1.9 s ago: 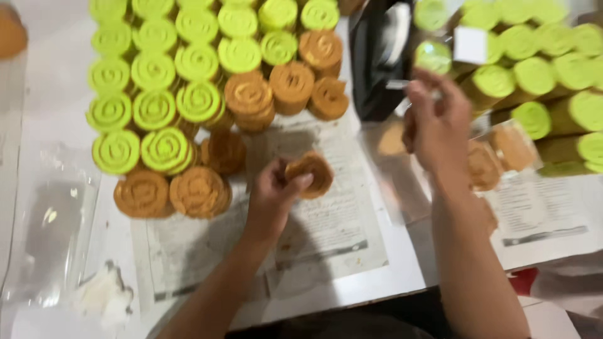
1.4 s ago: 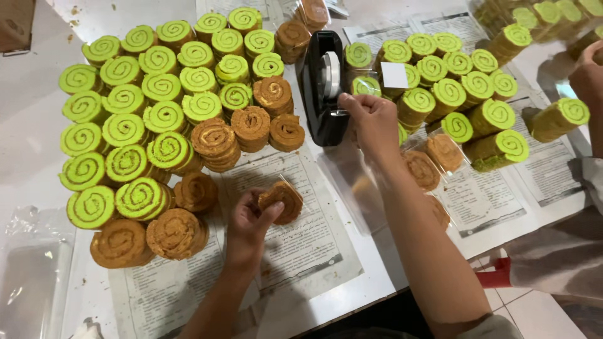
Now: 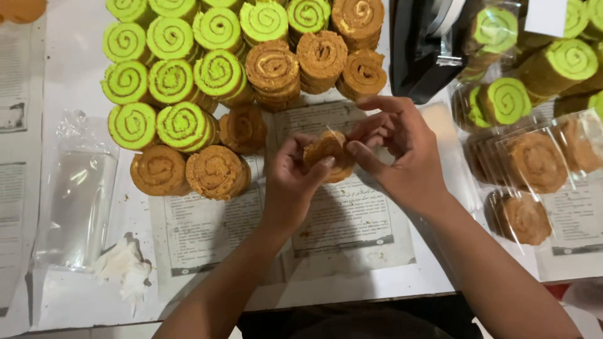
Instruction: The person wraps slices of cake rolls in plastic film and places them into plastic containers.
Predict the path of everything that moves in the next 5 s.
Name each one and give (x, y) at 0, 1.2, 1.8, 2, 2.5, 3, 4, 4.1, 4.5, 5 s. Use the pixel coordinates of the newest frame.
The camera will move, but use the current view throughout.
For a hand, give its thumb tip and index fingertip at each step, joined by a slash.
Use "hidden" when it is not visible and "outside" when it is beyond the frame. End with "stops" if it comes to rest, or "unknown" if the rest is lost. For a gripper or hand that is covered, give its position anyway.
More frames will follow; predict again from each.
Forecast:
brown cake roll slice in clear wrapper: (330, 156) (326, 156) (324, 158) (322, 158) (322, 157) (326, 164) (378, 169) (424, 206) (536, 225) (531, 221)
left hand: (331, 162)/(321, 149) (322, 154)/(314, 152) (333, 163)/(314, 148) (331, 164)/(319, 148) (329, 162)/(315, 146) (343, 170)/(325, 154) (358, 194)/(331, 155) (395, 226)/(381, 205) (526, 268)/(527, 242) (535, 270)/(528, 240)
right hand: (350, 145)/(362, 101) (340, 152)/(340, 145) (337, 152)/(341, 144) (339, 151)/(342, 140) (349, 146)/(343, 133) (347, 156)/(352, 153) (402, 161)/(408, 133) (444, 208)/(466, 199) (562, 230)/(583, 235) (555, 221)/(571, 225)

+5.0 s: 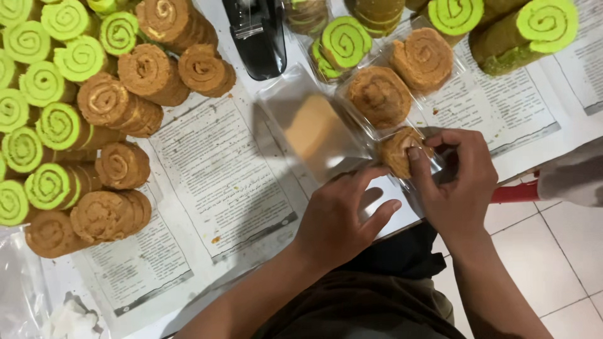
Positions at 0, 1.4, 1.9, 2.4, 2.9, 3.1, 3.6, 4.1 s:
brown cake roll slice in clear wrapper: (403, 153) (393, 159) stops
clear plastic wrapper: hidden (284, 137) (245, 174) (184, 154) (199, 192) (197, 190) (195, 184) (177, 182)
left hand: (397, 204)/(389, 176) (211, 176)/(200, 169) (221, 204)/(199, 154) (164, 168)/(177, 148) (156, 168)/(183, 149) (153, 166)/(176, 149) (147, 172)/(176, 152) (119, 173)/(163, 145)
right hand: (417, 146)/(432, 145) (281, 138)/(275, 101) (244, 170)/(233, 156) (195, 170)/(188, 117) (284, 141)/(268, 90) (267, 138)/(247, 99) (93, 153)/(48, 102) (100, 141)/(62, 87)

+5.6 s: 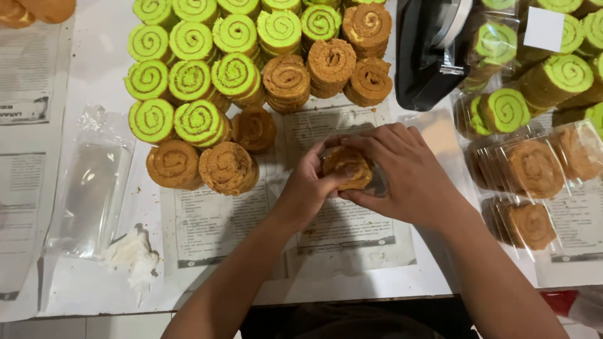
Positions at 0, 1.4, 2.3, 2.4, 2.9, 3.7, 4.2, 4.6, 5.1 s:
brown cake roll slice: (347, 168) (347, 161) (347, 166) (347, 166) (341, 167) (337, 156) (344, 145) (363, 151) (347, 150)
clear plastic wrapper: (347, 162) (342, 144) (343, 152) (344, 152) (343, 165) (342, 149) (344, 142) (360, 145) (349, 145)
left hand: (355, 169)/(350, 142) (354, 174)/(350, 134) (353, 171)/(354, 136) (353, 171)/(356, 141) (353, 171)/(350, 132) (339, 160)/(339, 123) (345, 161)/(337, 114) (339, 152)/(328, 121) (339, 150)/(326, 123)
right hand: (340, 197)/(343, 142) (357, 177)/(348, 135) (357, 168)/(349, 146) (359, 164)/(353, 128) (360, 165)/(355, 168) (354, 171)/(348, 160) (353, 156)/(372, 131) (368, 145)/(392, 119) (367, 151)/(373, 154)

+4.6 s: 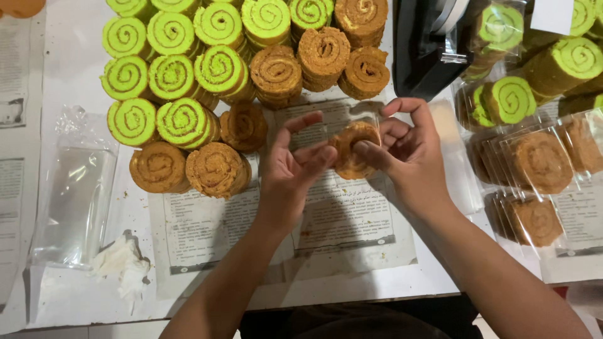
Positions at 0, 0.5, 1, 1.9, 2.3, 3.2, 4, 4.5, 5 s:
brown cake roll slice: (356, 150) (339, 150) (333, 149) (335, 161) (338, 161) (328, 151) (327, 154) (327, 159) (334, 165)
clear plastic wrapper: (352, 144) (341, 145) (333, 144) (334, 160) (335, 160) (328, 143) (328, 149) (328, 153) (334, 164)
left hand: (331, 154)/(319, 119) (331, 150)/(317, 121) (330, 151)/(307, 119) (337, 162)/(325, 135) (339, 163)/(325, 135) (330, 152)/(312, 124) (331, 153)/(322, 133) (332, 155)/(323, 141) (331, 158)/(325, 145)
right hand: (362, 144)/(387, 116) (361, 150)/(367, 153) (353, 158)/(357, 148) (460, 36)/(445, 63) (474, 51)/(472, 74) (354, 149)/(366, 105) (348, 152)/(369, 112) (338, 162)/(362, 114) (347, 149)/(358, 120)

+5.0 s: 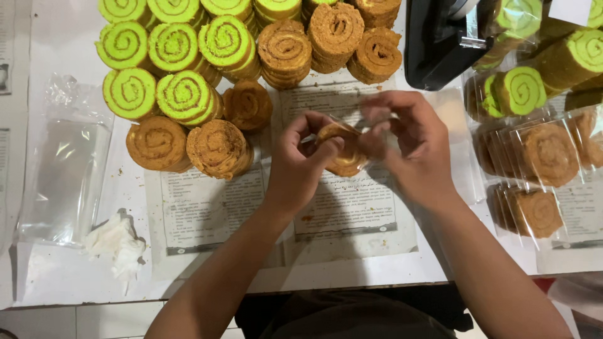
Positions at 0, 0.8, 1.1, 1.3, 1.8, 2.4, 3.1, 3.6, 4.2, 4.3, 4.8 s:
brown cake roll slice: (342, 149) (339, 144) (339, 143) (339, 145) (334, 143) (335, 146) (333, 144) (339, 145) (518, 232) (565, 240) (562, 219)
clear plastic wrapper: (342, 147) (341, 144) (339, 141) (339, 142) (335, 139) (336, 142) (333, 142) (339, 142) (519, 230) (563, 239) (564, 220)
left hand: (339, 141)/(333, 128) (334, 133)/(328, 124) (334, 133)/(328, 122) (345, 141)/(332, 120) (336, 141)/(324, 122) (338, 139)/(327, 124) (336, 144)/(324, 123) (348, 144)/(326, 97) (469, 253)/(471, 217) (498, 279)/(519, 239) (523, 261)/(548, 233)
right hand: (357, 131)/(370, 102) (349, 137)/(354, 126) (351, 135)/(357, 126) (354, 137)/(357, 130) (351, 138)/(352, 131) (362, 132)/(363, 123) (356, 135)/(358, 120) (359, 146)/(355, 138) (546, 239)/(561, 216) (602, 239)/outside (588, 221)/outside

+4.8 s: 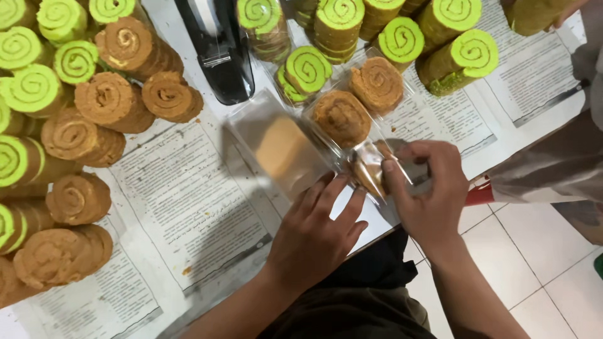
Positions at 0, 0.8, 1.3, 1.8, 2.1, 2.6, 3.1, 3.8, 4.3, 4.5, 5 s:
clear plastic wrapper: hidden (265, 150) (265, 150) (264, 145) (212, 200) (184, 203) (174, 201) (168, 198) (179, 213) (165, 198) (170, 196)
left hand: (364, 219)/(362, 187) (247, 207)/(243, 201) (209, 206)/(197, 203) (218, 208)/(208, 204) (217, 218)/(226, 202) (183, 205)/(217, 191) (169, 195)/(207, 181) (167, 197)/(199, 187) (146, 193)/(179, 167) (137, 189)/(168, 169) (122, 189)/(151, 168)
right hand: (391, 160)/(405, 156) (276, 219)/(276, 213) (273, 187)/(254, 160) (290, 176)/(269, 150) (239, 218)/(222, 188) (213, 226)/(183, 202) (198, 255)/(176, 220) (191, 223)/(172, 195) (194, 220)/(176, 190) (189, 232)/(172, 199) (145, 151)/(123, 84)

